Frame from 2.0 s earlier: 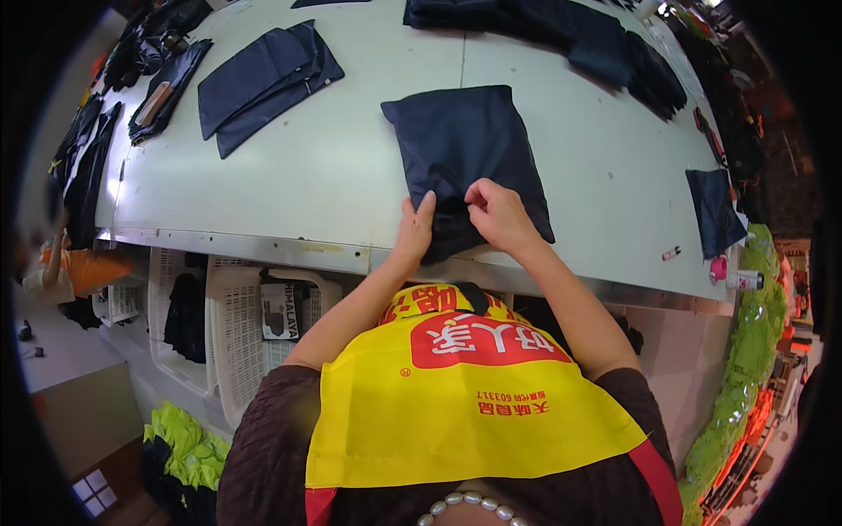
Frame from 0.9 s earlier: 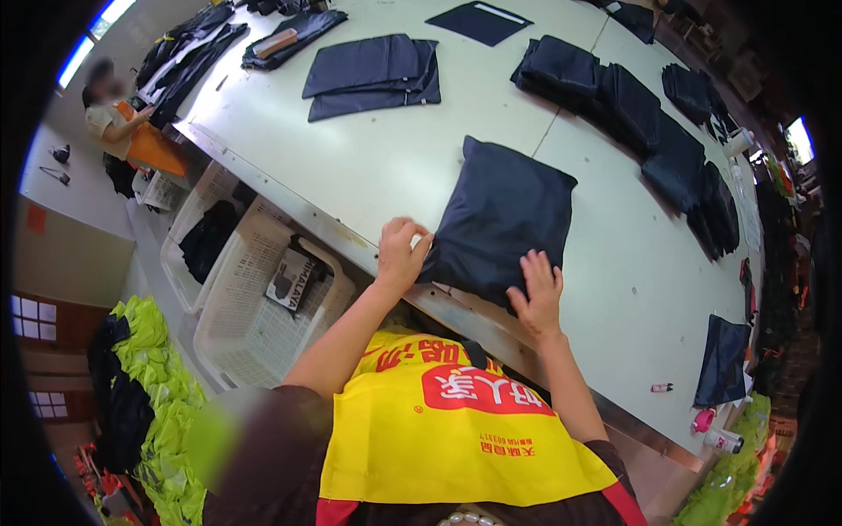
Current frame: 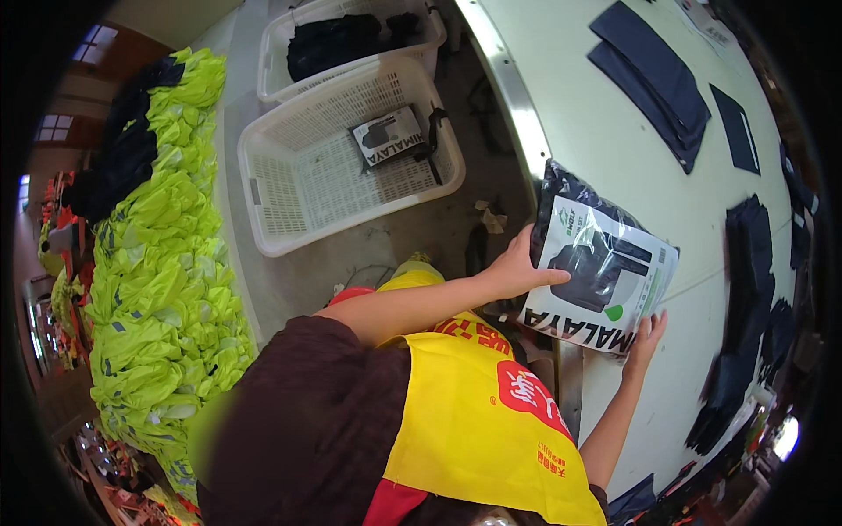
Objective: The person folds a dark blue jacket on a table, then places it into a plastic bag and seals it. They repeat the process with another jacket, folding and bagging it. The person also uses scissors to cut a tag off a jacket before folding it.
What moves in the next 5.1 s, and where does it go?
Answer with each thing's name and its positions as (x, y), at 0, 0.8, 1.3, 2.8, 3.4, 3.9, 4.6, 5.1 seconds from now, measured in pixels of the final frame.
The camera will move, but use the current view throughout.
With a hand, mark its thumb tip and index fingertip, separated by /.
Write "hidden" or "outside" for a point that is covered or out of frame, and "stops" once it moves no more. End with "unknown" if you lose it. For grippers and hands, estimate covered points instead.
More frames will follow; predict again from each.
navy garment pouch with Himalaya label: (600, 267) (384, 147) (422, 169) hidden hidden hidden hidden hidden
dark blue hooded jacket: hidden hidden hidden (455, 454) outside outside (486, 447) (642, 375)
left hand: (554, 267)/(541, 232) (338, 169)/(319, 162) (412, 250)/(422, 242) (565, 414)/(597, 429) (547, 435)/(560, 443) (458, 430)/(468, 408) (621, 385)/(633, 390) (733, 228)/(750, 209)
right hand: (642, 314)/(658, 308) (439, 161)/(461, 138) (487, 343)/(497, 343) (446, 423)/(449, 423) outside outside outside outside

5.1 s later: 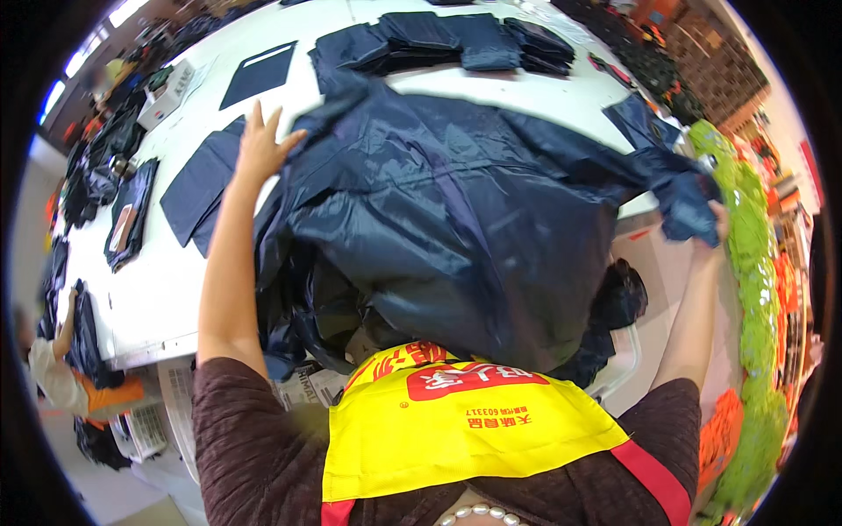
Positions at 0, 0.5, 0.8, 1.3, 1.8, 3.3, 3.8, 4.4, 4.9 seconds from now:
dark blue hooded jacket: (447, 217) (419, 221) (425, 218) (431, 189) (417, 138) (422, 147) (433, 182) (442, 186) (459, 185)
left hand: (304, 131)/(286, 109) (339, 268)/(320, 237) (332, 273)/(325, 245) (432, 140)/(419, 141) (383, 155)/(379, 147) (484, 166)/(482, 139) (436, 239)/(430, 260) (449, 209)/(445, 245) (425, 176)/(416, 153)
right hand: (713, 209)/(706, 187) (549, 292)/(555, 263) (612, 270)/(618, 252) (478, 161)/(480, 167) (460, 119)/(454, 123) (449, 63)/(449, 69) (489, 213)/(481, 214) (437, 264)/(434, 268) (526, 163)/(539, 163)

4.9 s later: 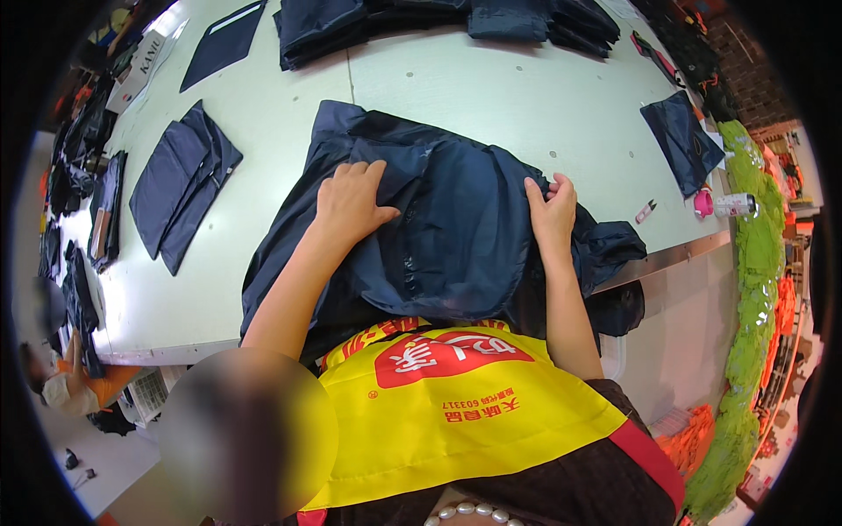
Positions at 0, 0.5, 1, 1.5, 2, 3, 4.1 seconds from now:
dark blue hooded jacket: (428, 230) (459, 235) (453, 227) (455, 230) (451, 229) (393, 233) (378, 226)
small pink thread scissors: (646, 212) (646, 212) (632, 200) (561, 199) (550, 186) (415, 165) (381, 106)
left hand: (389, 203)/(379, 169) (469, 223)/(456, 201) (535, 210)/(527, 184) (525, 207)/(517, 190) (528, 207)/(520, 191) (347, 171)/(352, 168) (346, 170)/(353, 161)
right hand: (528, 182)/(546, 180) (610, 181)/(622, 186) (633, 196)/(630, 200) (559, 200)/(565, 211) (548, 189)/(556, 201) (404, 179)/(409, 175) (384, 127)/(382, 142)

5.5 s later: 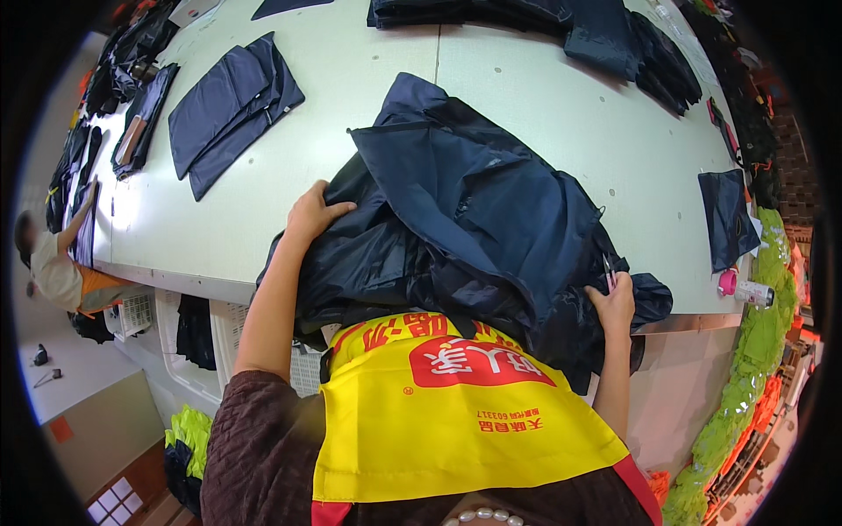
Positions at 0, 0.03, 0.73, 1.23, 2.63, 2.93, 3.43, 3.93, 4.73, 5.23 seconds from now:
dark blue hooded jacket: (454, 230) (454, 232) (462, 256) (481, 302) (452, 226) (437, 222) (438, 220) (436, 213) (423, 208) (417, 213)
small pink thread scissors: (609, 276) (611, 278) (647, 228) (773, 306) (651, 245) stops
left hand: (346, 205)/(324, 187) (347, 208)/(330, 193) (301, 236)/(303, 227) (255, 329)/(243, 317) (366, 204)/(355, 209) (361, 202)/(343, 201) (432, 277)/(441, 264) (451, 275)/(435, 262) (455, 247)/(462, 208) (355, 188)/(349, 154)
right hand: (592, 291)/(614, 280) (594, 291)/(614, 281) (632, 243)/(655, 238) (739, 289)/(745, 292) (538, 206)/(534, 193) (524, 221)/(542, 216) (516, 180)/(540, 190) (481, 205)/(481, 184) (466, 197)/(470, 154) (447, 195)/(444, 165)

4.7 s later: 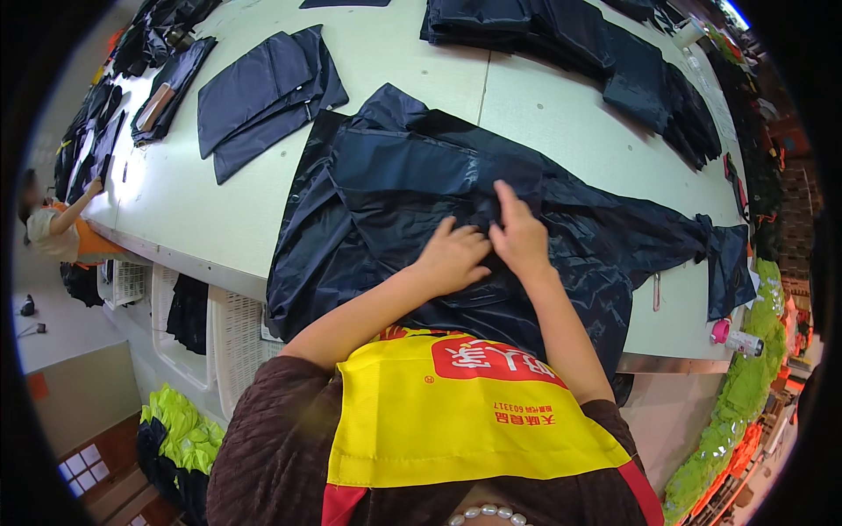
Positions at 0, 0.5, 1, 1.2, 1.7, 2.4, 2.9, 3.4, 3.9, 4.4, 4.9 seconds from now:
left hand: (478, 271)/(491, 235) (393, 200)/(393, 165) (453, 234)/(450, 197) (440, 255)/(438, 213) (421, 228)/(420, 218) (450, 247)/(455, 233) (454, 240)/(456, 225) (461, 226)/(458, 210) (464, 198)/(463, 187) (472, 185)/(472, 173) (469, 176)/(480, 161)
right hand: (497, 225)/(507, 185) (476, 220)/(478, 190) (466, 207)/(475, 176) (475, 224)/(481, 186) (512, 233)/(514, 228) (468, 251)/(462, 220) (476, 240)/(472, 227) (473, 219)/(478, 216) (475, 203)/(483, 198) (483, 191)/(489, 181) (500, 156)/(503, 158)

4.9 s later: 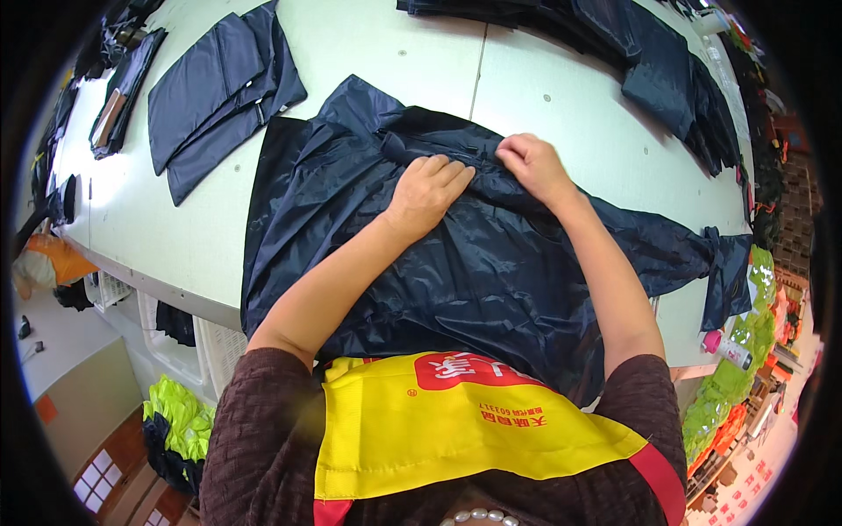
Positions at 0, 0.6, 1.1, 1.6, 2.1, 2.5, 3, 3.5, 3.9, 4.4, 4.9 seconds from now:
dark blue hooded jacket: (447, 247) (438, 239) (422, 237) (444, 236) (458, 238) (468, 240) (470, 241) (468, 239) (469, 233) (471, 237) (454, 236)
left hand: (458, 187)/(473, 170) (465, 178)/(476, 159) (475, 167)/(479, 147) (484, 150)/(479, 137) (529, 173)/(529, 165) (512, 153)/(503, 155) (526, 176)/(527, 159) (512, 183)/(526, 163) (515, 153)/(514, 144) (524, 160)/(537, 155) (550, 172)/(553, 169)
right hand: (497, 160)/(500, 160) (498, 138)/(502, 125) (410, 110)/(418, 107) (513, 135)/(513, 130) (525, 150)/(528, 150) (534, 143)/(533, 149) (537, 136)/(540, 138) (547, 151)/(545, 147) (544, 169)/(551, 166) (552, 170)/(559, 166) (556, 170)/(559, 162)

